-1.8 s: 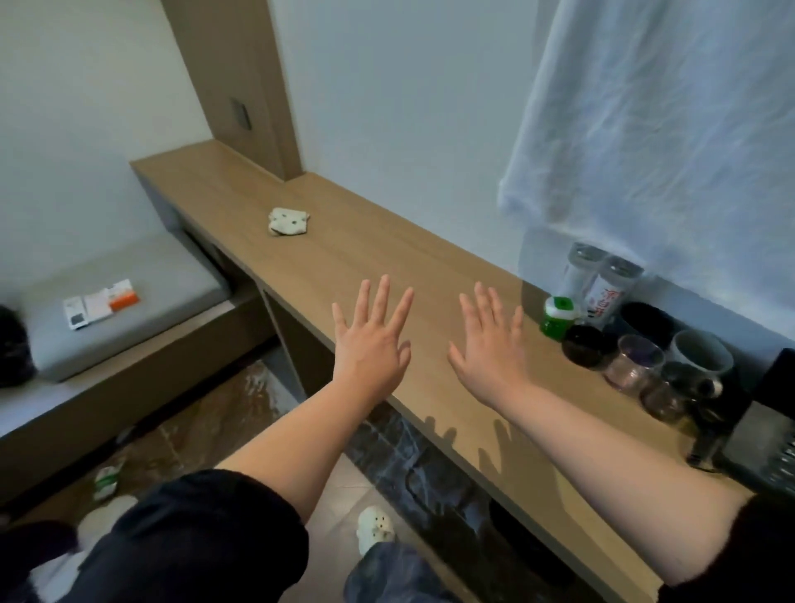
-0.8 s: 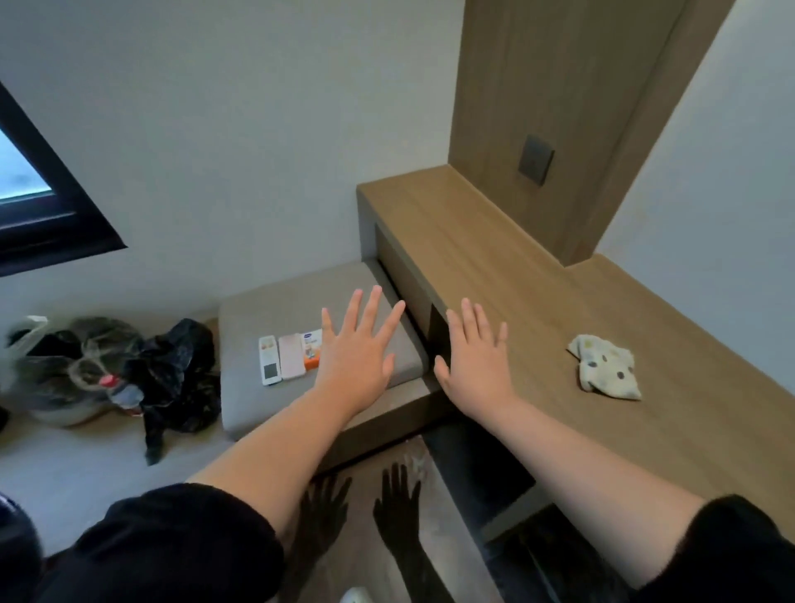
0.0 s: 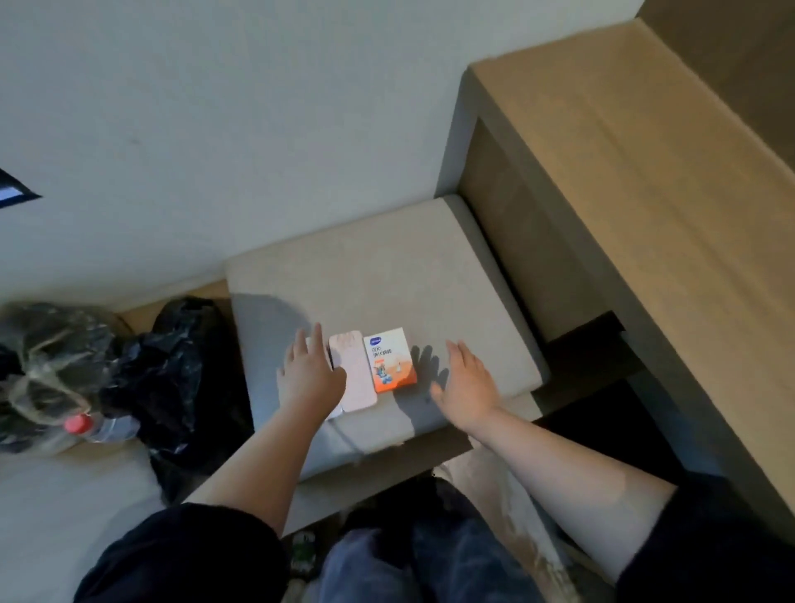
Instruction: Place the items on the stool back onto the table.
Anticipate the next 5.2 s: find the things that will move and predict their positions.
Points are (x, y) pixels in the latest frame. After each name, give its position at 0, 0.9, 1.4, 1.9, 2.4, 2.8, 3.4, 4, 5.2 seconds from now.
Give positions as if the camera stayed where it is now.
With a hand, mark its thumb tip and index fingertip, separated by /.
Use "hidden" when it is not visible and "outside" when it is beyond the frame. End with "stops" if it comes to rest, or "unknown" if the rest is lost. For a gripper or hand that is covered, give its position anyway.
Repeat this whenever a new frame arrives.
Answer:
white remote control: hidden (322, 376) (321, 374) (362, 369) (363, 368) (358, 368) (381, 329) (657, 306) hidden
orange and white box: (390, 359) (399, 349) (409, 346) (412, 349) (412, 349) (411, 352) (443, 328) (729, 373) hidden
left hand: (333, 366)/(314, 322) (337, 376)/(298, 347) (324, 368)/(311, 362) (364, 367)/(353, 363) (378, 359)/(329, 346) (371, 359)/(347, 361) (399, 326)/(378, 313) (651, 332)/(643, 270) unknown
right hand: (432, 379)/(450, 338) (384, 367)/(425, 342) (398, 367)/(437, 341) (410, 371)/(452, 345) (405, 363)/(443, 343) (397, 367)/(430, 359) (443, 340)/(463, 341) (738, 397)/(758, 403) unknown

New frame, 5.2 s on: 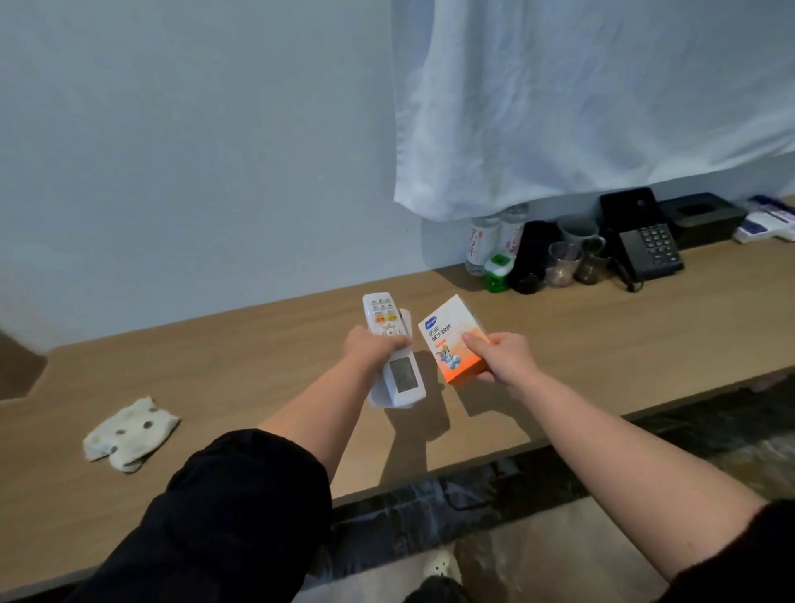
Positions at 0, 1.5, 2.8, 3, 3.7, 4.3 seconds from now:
white remote control: (394, 349) (708, 230) outside outside outside outside
pink power bank: (391, 362) (674, 257) outside outside (770, 240) (766, 239)
orange and white box: (456, 339) (705, 262) (677, 264) stops
left hand: (409, 341)/(386, 335) (685, 241)/(654, 246) (767, 239)/(750, 241) (771, 256)/(760, 260) (756, 249)/(728, 249) (764, 259)/(743, 232)
right hand: (463, 337)/(472, 345) (722, 265)/(708, 264) outside outside (779, 229)/(772, 231) outside

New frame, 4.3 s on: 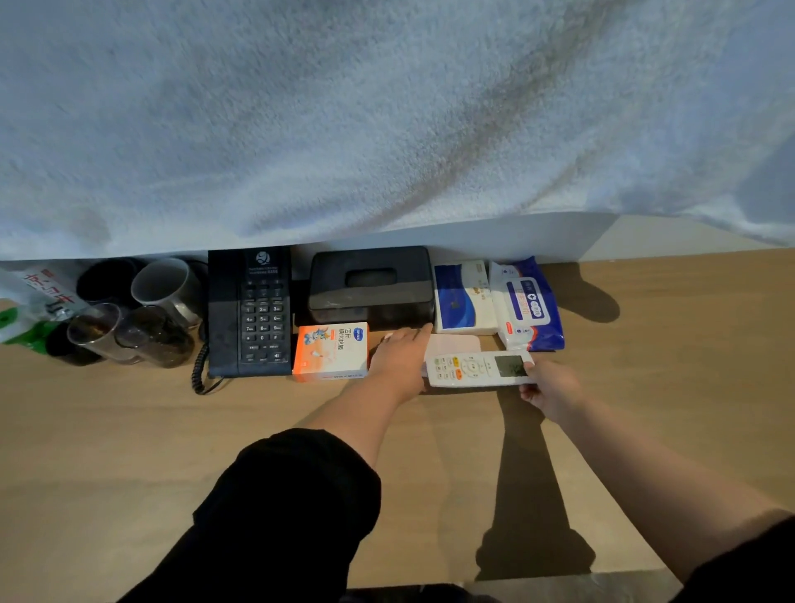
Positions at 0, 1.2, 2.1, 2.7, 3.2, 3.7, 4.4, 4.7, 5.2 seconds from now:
white remote control: (481, 369) (534, 364) stops
left hand: (428, 378)/(431, 326) (406, 370)/(416, 339) (321, 371)/(323, 317) outside outside outside outside outside outside
right hand: (520, 361)/(528, 366) (505, 379)/(521, 338) (354, 371)/(357, 314) outside outside outside outside outside outside

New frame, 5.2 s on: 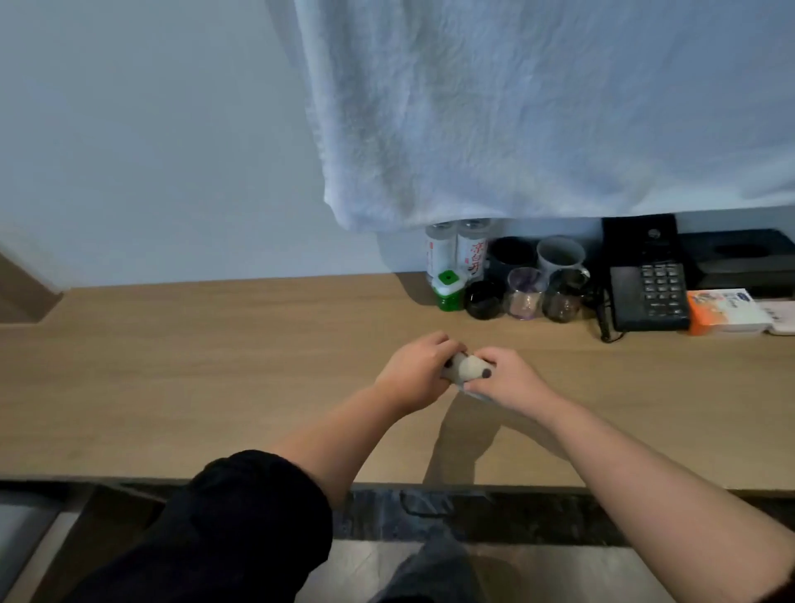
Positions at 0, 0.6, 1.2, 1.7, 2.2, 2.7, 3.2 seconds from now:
cream polka-dot cloth: (467, 370) (786, 323) outside outside outside outside outside
left hand: (448, 376)/(458, 352) (789, 332)/(787, 298) outside outside outside outside outside
right hand: (461, 388)/(465, 369) outside/(793, 319) outside outside outside outside outside

